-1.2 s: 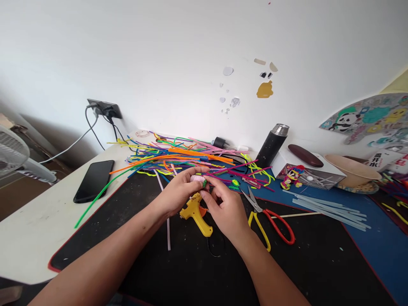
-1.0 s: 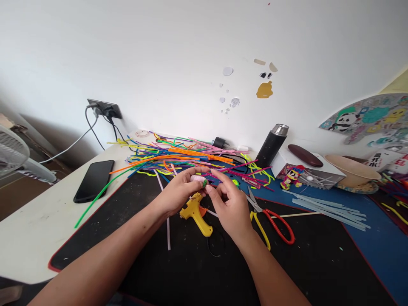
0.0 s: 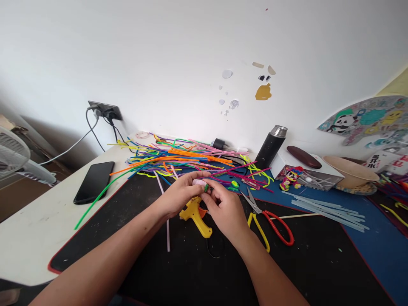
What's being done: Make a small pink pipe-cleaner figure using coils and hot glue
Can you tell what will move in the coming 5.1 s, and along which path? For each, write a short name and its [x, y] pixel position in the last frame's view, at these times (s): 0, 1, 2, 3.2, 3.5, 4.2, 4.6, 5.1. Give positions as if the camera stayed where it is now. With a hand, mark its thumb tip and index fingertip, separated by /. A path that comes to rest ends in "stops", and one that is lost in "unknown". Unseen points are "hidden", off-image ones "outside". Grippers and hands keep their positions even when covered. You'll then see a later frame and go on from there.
pale pink coiled pipe-cleaner figure with green end: [201, 184] [204, 183] [205, 181] [215, 175] [212, 176] [205, 177] [205, 178] [209, 176]
left hand: [210, 187]/[211, 176] [202, 188]/[203, 180] [205, 191]/[207, 176] [182, 155]/[181, 168] [206, 179]/[210, 172] [212, 182]/[212, 179] [212, 184]/[210, 180] [206, 177]/[210, 175]
right hand: [203, 193]/[200, 182] [207, 186]/[204, 181] [209, 184]/[204, 183] [221, 177]/[211, 184] [218, 177]/[210, 188] [210, 181]/[210, 194] [208, 182]/[212, 198] [213, 180]/[216, 198]

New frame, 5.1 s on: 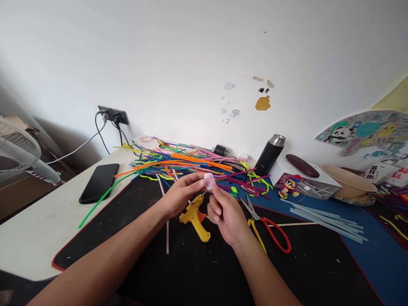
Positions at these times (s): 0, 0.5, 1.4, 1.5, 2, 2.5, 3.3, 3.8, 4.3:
pale pink coiled pipe-cleaner figure with green end: [209, 181] [203, 180] [205, 183] [205, 182] [205, 183] [202, 180] [168, 153] [187, 166] [196, 176]
left hand: [207, 181]/[211, 179] [206, 177]/[208, 184] [206, 183]/[209, 185] [204, 181]/[209, 183] [205, 181]/[210, 185] [203, 179]/[208, 184] [167, 150]/[173, 152] [187, 164]/[192, 169] [198, 177]/[201, 178]
right hand: [212, 185]/[215, 202] [210, 185]/[205, 196] [210, 188]/[212, 202] [212, 186]/[214, 203] [209, 189]/[211, 200] [208, 188]/[209, 198] [227, 179]/[223, 186] [231, 178]/[231, 191] [219, 183]/[224, 202]

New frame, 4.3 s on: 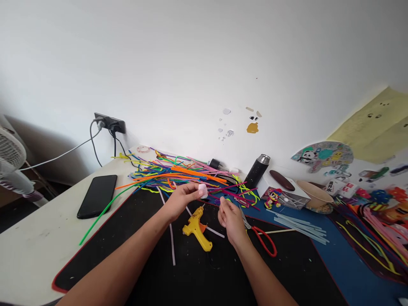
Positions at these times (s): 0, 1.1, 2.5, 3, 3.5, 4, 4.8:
pale pink coiled pipe-cleaner figure with green end: [202, 190] [207, 199] [192, 180] stops
left hand: [205, 191]/[206, 192] [211, 202]/[211, 200] [191, 177]/[195, 181] stops
right hand: [221, 196]/[224, 213] [220, 199]/[224, 210] [220, 202]/[222, 215] [217, 208]/[216, 211] [214, 210]/[212, 210] [213, 210]/[212, 212] [233, 194]/[234, 215]

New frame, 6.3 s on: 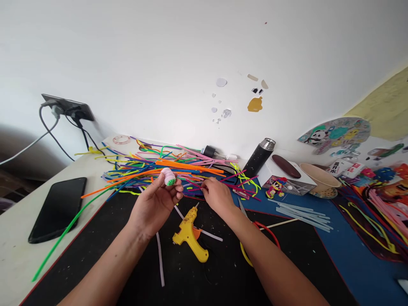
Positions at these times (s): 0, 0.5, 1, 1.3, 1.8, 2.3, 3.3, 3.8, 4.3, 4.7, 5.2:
pale pink coiled pipe-cleaner figure with green end: [168, 177] [174, 180] [189, 192] [193, 194] [194, 195] [195, 196] [194, 196] [195, 198] [194, 195] [188, 192] [194, 194]
short magenta pipe cleaner: [199, 184] [207, 187] [216, 196] [224, 212] [217, 202] [218, 200] [218, 200] hidden hidden hidden hidden
long magenta pipe cleaner: hidden hidden hidden hidden hidden hidden [228, 178] [222, 214] [217, 221] [212, 202] [216, 202]
left hand: [167, 171]/[171, 177] [174, 175]/[178, 181] [192, 191]/[194, 191] [197, 194]/[197, 194] [198, 195]/[198, 193] [196, 195]/[197, 194] [195, 195]/[198, 195] [199, 196]/[201, 197] [196, 194]/[201, 189] [191, 190]/[195, 186] [196, 192]/[199, 190]
right hand: [204, 188]/[202, 188] [209, 188]/[206, 190] [216, 191]/[214, 193] [225, 200]/[219, 198] [219, 201]/[214, 198] [224, 187]/[218, 187] [230, 179]/[227, 180] [215, 198]/[214, 202] [209, 211]/[207, 216] [201, 202]/[198, 197] [210, 200]/[205, 204]

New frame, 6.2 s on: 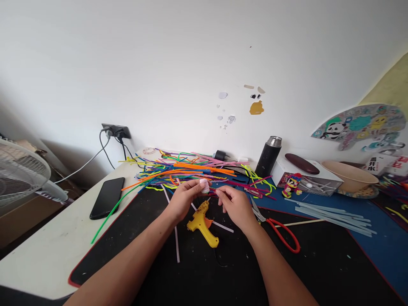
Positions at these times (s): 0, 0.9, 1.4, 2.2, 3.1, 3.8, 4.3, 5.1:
long magenta pipe cleaner: [223, 195] [232, 191] [227, 194] [232, 190] [238, 206] [234, 204] [232, 207] [218, 186]
left hand: [207, 183]/[210, 187] [202, 179]/[204, 181] [207, 185]/[208, 183] [204, 181]/[203, 178] [207, 195]/[208, 194] [223, 205]/[224, 203] [234, 216]/[231, 215] [204, 192]/[207, 192]
right hand: [218, 191]/[216, 198] [222, 187]/[218, 190] [220, 190]/[215, 193] [222, 184]/[218, 187] [235, 178]/[230, 182] stops

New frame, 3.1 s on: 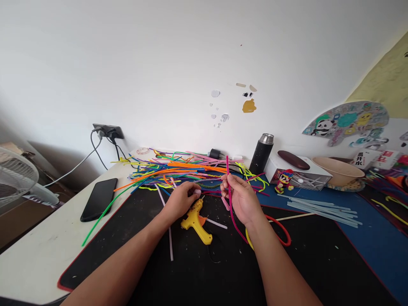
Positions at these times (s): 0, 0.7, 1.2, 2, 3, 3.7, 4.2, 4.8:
long magenta pipe cleaner: [230, 202] [226, 201] [224, 203] [211, 183] [184, 183] [171, 165] [147, 171] [148, 166]
left hand: [201, 193]/[202, 192] [216, 202]/[217, 200] [225, 212]/[223, 212] [197, 189]/[201, 190] [202, 182]/[205, 184] stops
right hand: [227, 175]/[223, 180] [231, 174]/[226, 177] [229, 175]/[226, 177] [228, 174]/[225, 177] [214, 181]/[208, 182] [205, 185]/[204, 192] [204, 189]/[202, 193] [205, 191]/[203, 195]

